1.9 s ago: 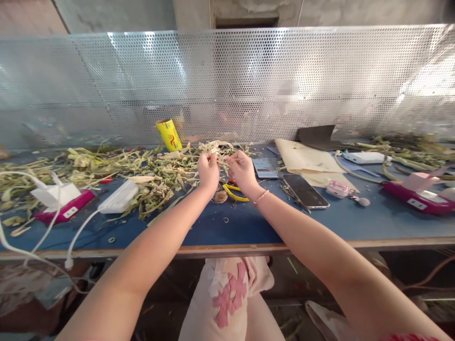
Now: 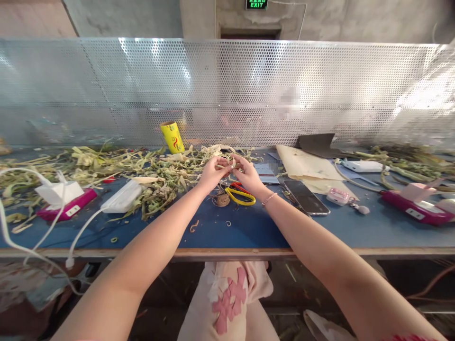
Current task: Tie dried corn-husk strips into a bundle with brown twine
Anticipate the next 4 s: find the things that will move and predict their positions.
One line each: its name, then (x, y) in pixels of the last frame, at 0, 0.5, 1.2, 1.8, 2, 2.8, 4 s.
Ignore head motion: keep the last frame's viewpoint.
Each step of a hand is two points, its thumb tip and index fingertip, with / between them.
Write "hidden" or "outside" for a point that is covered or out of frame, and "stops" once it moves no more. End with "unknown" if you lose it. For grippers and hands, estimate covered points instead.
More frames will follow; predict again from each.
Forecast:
small dried corn-husk strip: (230, 165) (228, 166) (219, 173) (223, 171) (224, 172) (222, 174) (228, 169)
left hand: (234, 166)/(226, 163) (225, 167)/(222, 159) (202, 170)/(206, 165) (211, 173)/(216, 174) (209, 177)/(215, 176) (208, 177)/(215, 176) (228, 175)/(227, 169)
right hand: (232, 170)/(228, 157) (234, 164)/(238, 164) (233, 177)/(232, 176) (239, 172)/(234, 172) (239, 171)/(233, 172) (237, 173)/(231, 175) (232, 167)/(231, 169)

